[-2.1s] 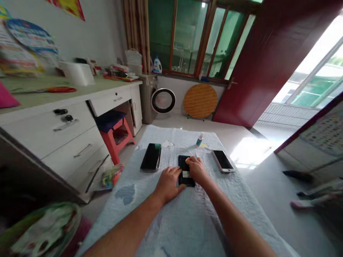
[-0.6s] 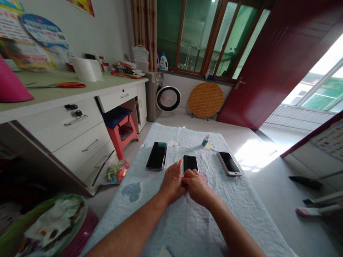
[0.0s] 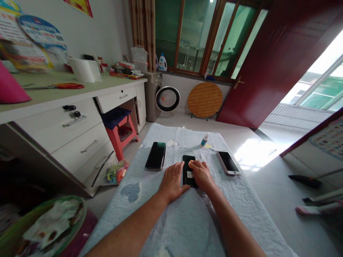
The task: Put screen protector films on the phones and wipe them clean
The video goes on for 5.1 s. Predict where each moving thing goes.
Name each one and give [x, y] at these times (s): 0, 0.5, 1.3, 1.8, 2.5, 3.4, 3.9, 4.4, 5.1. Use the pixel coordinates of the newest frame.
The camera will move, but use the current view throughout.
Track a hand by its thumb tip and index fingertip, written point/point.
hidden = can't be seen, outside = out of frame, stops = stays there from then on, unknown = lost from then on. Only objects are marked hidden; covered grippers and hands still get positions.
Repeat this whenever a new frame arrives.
orange cleaning cloth: [191, 164] [189, 172] [185, 179] [188, 184] [193, 191] hidden hidden [191, 182] [185, 175]
left hand: [189, 186]/[185, 163] [187, 187]/[188, 166] [178, 178]/[184, 160] [179, 179]/[185, 161] [182, 181]/[191, 174] [186, 180]/[190, 174] [186, 181]/[191, 175] [187, 184]/[188, 169] [187, 185]/[185, 161]
right hand: [193, 170]/[188, 166] [191, 174]/[185, 174] [184, 182]/[183, 186] [185, 175]/[181, 176] [193, 190]/[194, 198] [190, 189]/[189, 194] [198, 186]/[196, 191] [191, 180]/[190, 185] [187, 178]/[184, 180]

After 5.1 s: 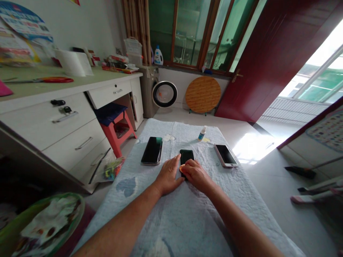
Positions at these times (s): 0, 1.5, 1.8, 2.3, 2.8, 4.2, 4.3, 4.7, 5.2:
orange cleaning cloth: [182, 168] [197, 180] [191, 179] [188, 180] [198, 178] [178, 148] [179, 149] [185, 151] [184, 172]
left hand: [184, 178]/[182, 155] [187, 179]/[186, 165] [182, 171]/[186, 165] [181, 172]/[186, 165] [187, 180]/[186, 165] [187, 178]/[186, 165] [187, 179]/[186, 165] [187, 179]/[186, 162] [187, 179]/[184, 163]
right hand: [183, 172]/[181, 173] [200, 182]/[194, 185] [192, 182]/[190, 187] [190, 182]/[188, 187] [201, 178]/[197, 180] [179, 148]/[176, 150] [182, 148]/[179, 150] [185, 152]/[182, 155] [187, 177]/[181, 179]

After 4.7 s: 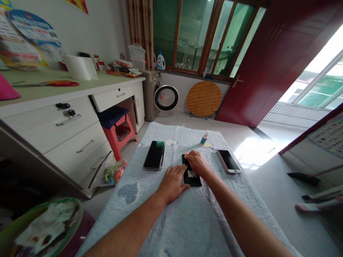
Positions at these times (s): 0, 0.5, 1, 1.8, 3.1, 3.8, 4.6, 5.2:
orange cleaning cloth: [187, 156] [187, 179] [193, 166] [181, 153] [199, 182] [193, 156] hidden hidden
left hand: [190, 185]/[189, 168] [190, 185]/[187, 168] [190, 186]/[187, 169] [189, 185]/[187, 169] [189, 186]/[188, 169] [190, 186]/[188, 169] [187, 186]/[182, 158] [186, 185]/[181, 158]
right hand: [187, 157]/[185, 160] [190, 183]/[184, 185] [195, 168]/[190, 169] [185, 154]/[182, 156] [203, 185]/[198, 189] [194, 159]/[191, 162] [183, 158]/[182, 161] [186, 184]/[183, 186]

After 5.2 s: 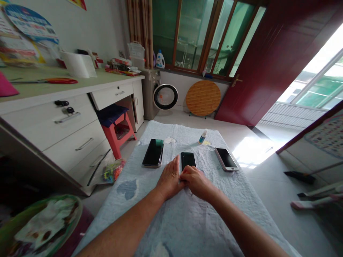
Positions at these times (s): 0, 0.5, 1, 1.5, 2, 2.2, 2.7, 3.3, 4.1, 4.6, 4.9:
orange cleaning cloth: hidden [188, 153] [185, 173] [184, 184] [197, 180] [189, 177] [186, 154] [195, 174] [210, 167] [210, 167] [218, 170]
left hand: [184, 182]/[180, 156] [186, 182]/[182, 157] [183, 182]/[185, 160] [179, 179]/[190, 173] [187, 183]/[190, 173] [186, 181]/[188, 168] stops
right hand: [184, 181]/[181, 183] [188, 157]/[185, 157] [189, 177]/[183, 178] [188, 189]/[183, 190] [202, 183]/[193, 183] [193, 184]/[185, 181] [187, 159]/[184, 158] [197, 177]/[192, 180] [210, 168]/[208, 170] [211, 166]/[208, 166] [201, 171]/[198, 167]

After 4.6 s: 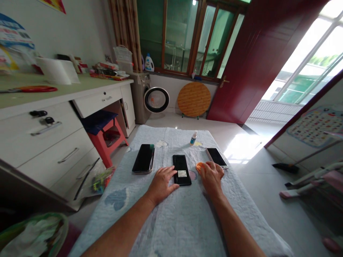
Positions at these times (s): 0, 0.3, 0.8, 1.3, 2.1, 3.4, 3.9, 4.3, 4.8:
orange cleaning cloth: [200, 168] [207, 170] stops
left hand: [177, 186]/[178, 173] [179, 187]/[178, 173] [178, 187]/[179, 174] [182, 185]/[183, 174] [178, 177]/[181, 165] [178, 178]/[177, 169] [174, 176]/[178, 166] [172, 176]/[177, 165] [170, 176]/[176, 163]
right hand: [201, 167]/[199, 167] [192, 173]/[189, 169] [186, 175]/[184, 171] [187, 174]/[190, 162] [182, 177]/[182, 166] [179, 184]/[176, 174] [180, 182]/[185, 165] [182, 181]/[188, 165] [187, 180]/[191, 163]

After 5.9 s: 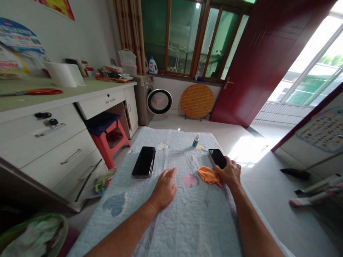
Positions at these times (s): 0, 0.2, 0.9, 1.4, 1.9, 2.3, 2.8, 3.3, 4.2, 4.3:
orange cleaning cloth: [210, 176] [210, 176] [210, 176] [210, 176] [202, 174] [202, 173] [198, 175] [199, 175] [198, 173] [197, 172]
black phone with glossy screen: [144, 161] [144, 161] [144, 161] [144, 161] [146, 160] [146, 160] [146, 159] [152, 155] [173, 172] [173, 172]
left hand: [173, 185]/[177, 169] [174, 185]/[177, 169] [175, 186]/[178, 170] [174, 181]/[180, 168] [154, 165]/[147, 153] [151, 165]/[142, 155] [149, 165]/[142, 154] [154, 165]/[147, 148] [177, 184]/[171, 168] [179, 189]/[173, 168]
right hand: [217, 165]/[224, 157] [217, 166]/[225, 158] [217, 166]/[226, 159] [217, 162]/[226, 155] [200, 172]/[200, 171] [199, 174]/[203, 175] [198, 171]/[198, 177] [203, 170]/[199, 165] [199, 181]/[199, 179] [201, 178]/[199, 178]

